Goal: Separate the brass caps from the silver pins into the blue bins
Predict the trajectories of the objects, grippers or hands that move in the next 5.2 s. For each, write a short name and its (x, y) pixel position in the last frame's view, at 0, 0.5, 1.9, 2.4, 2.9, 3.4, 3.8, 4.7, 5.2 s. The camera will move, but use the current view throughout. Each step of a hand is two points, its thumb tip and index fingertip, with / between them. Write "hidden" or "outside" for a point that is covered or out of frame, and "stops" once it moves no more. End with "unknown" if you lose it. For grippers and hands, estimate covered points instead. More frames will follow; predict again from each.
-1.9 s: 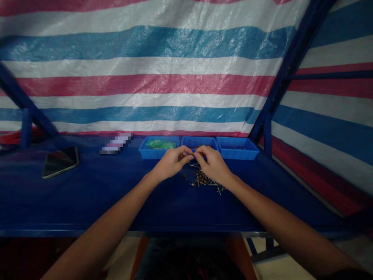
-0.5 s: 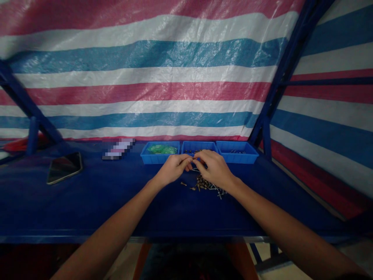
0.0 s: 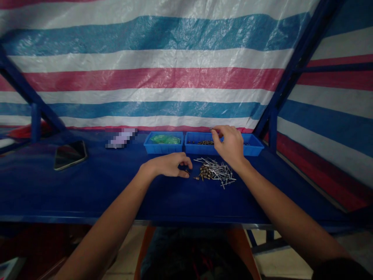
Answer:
silver pin with brass cap: (186, 170) (190, 152) (240, 121) hidden hidden hidden hidden hidden hidden
pile of silver pins with brass caps: (214, 171) (214, 171) (214, 171) (223, 178) (216, 173) (206, 172) stops
left hand: (189, 175)/(192, 169) (190, 154)/(190, 153) (205, 167)/(206, 162) (226, 195)/(230, 172) (218, 180)/(222, 171) (193, 156)/(191, 161) (191, 159)/(192, 161) (190, 156)/(192, 160) (199, 155)/(196, 158)
right hand: (213, 134)/(212, 132) (194, 159)/(192, 156) (232, 126)/(226, 124) (204, 141)/(203, 141) (203, 144)/(204, 147) (193, 167)/(195, 166) (176, 181)/(178, 180) (189, 167)/(188, 170) (198, 147)/(201, 153)

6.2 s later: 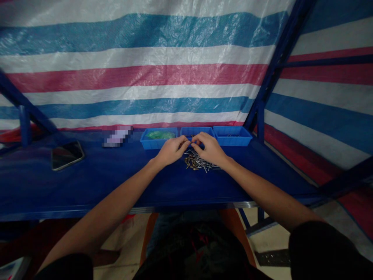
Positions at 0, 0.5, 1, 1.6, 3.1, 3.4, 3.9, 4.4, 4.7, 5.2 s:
silver pin with brass cap: (191, 142) (205, 120) hidden hidden hidden hidden hidden hidden hidden hidden
silver pin with brass cap: hidden hidden hidden (186, 158) (190, 143) stops
left hand: (189, 142)/(187, 147) (184, 150)/(181, 156) (184, 159)/(188, 158) (184, 160)/(187, 158) (189, 147)/(189, 143) (188, 144)/(188, 143) (189, 146)/(190, 142) (189, 144)/(189, 144) (188, 144)/(189, 143) (190, 147)/(190, 142)
right hand: (193, 145)/(192, 144) (204, 124)/(204, 125) (203, 132)/(204, 125) (193, 141)/(194, 142) (192, 142)/(194, 148) (191, 144)/(191, 144) (191, 142)/(193, 148) (192, 143)/(191, 146) (191, 143)/(191, 144) (192, 142)/(193, 147)

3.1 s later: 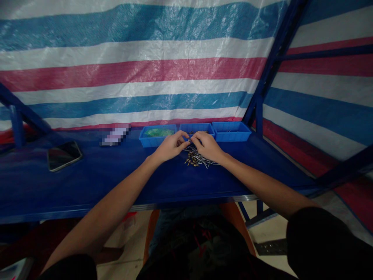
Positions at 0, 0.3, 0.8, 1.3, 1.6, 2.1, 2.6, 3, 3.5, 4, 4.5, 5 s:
silver pin with brass cap: (190, 139) (189, 138) (190, 138) (190, 138) (189, 137) (190, 138) (190, 137) (190, 136) (190, 136) (189, 137) (190, 137) (209, 119)
left hand: (189, 143)/(189, 140) (188, 140)/(188, 140) (189, 143)/(190, 138) (189, 141)/(189, 141) (188, 140)/(189, 139) (189, 143)/(190, 139) (189, 141)/(189, 141) (188, 139)/(188, 139) (189, 142)/(190, 137) (188, 139)/(189, 140) (188, 139)/(189, 141) (188, 145)/(192, 147)
right hand: (191, 138)/(193, 144) (190, 140)/(190, 140) (191, 139)/(192, 145) (191, 139)/(191, 142) (191, 139)/(191, 141) (192, 138)/(193, 143) (192, 140)/(191, 142) (191, 141)/(190, 137) (192, 139)/(192, 143) (191, 140)/(190, 141) (191, 140)/(190, 138) (210, 121)/(210, 122)

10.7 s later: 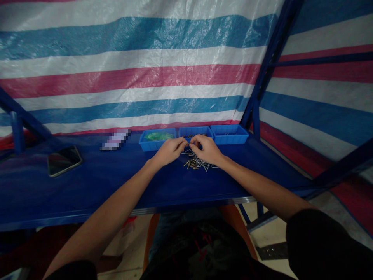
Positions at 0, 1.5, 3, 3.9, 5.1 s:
left hand: (186, 144)/(186, 149) (186, 142)/(187, 138) (188, 142)/(188, 146) (187, 143)/(186, 149) (190, 146)/(189, 150)

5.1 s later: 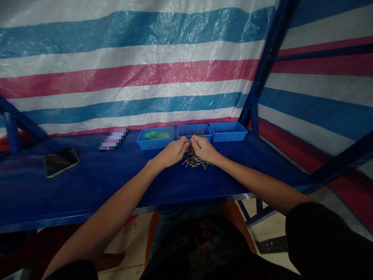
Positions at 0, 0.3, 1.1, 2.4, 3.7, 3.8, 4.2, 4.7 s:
silver pin with brass cap: (190, 141) (179, 129) hidden hidden hidden hidden hidden hidden
left hand: (189, 144)/(187, 148) (180, 130)/(178, 131) (184, 133)/(184, 131) (190, 137)/(192, 135) (190, 135)/(190, 136) (191, 135)/(191, 137) (191, 136)/(192, 133) (191, 134)/(191, 140)
right hand: (190, 140)/(191, 148) (192, 136)/(191, 140) (185, 162)/(185, 164) (191, 135)/(192, 136) (194, 135)/(193, 135) stops

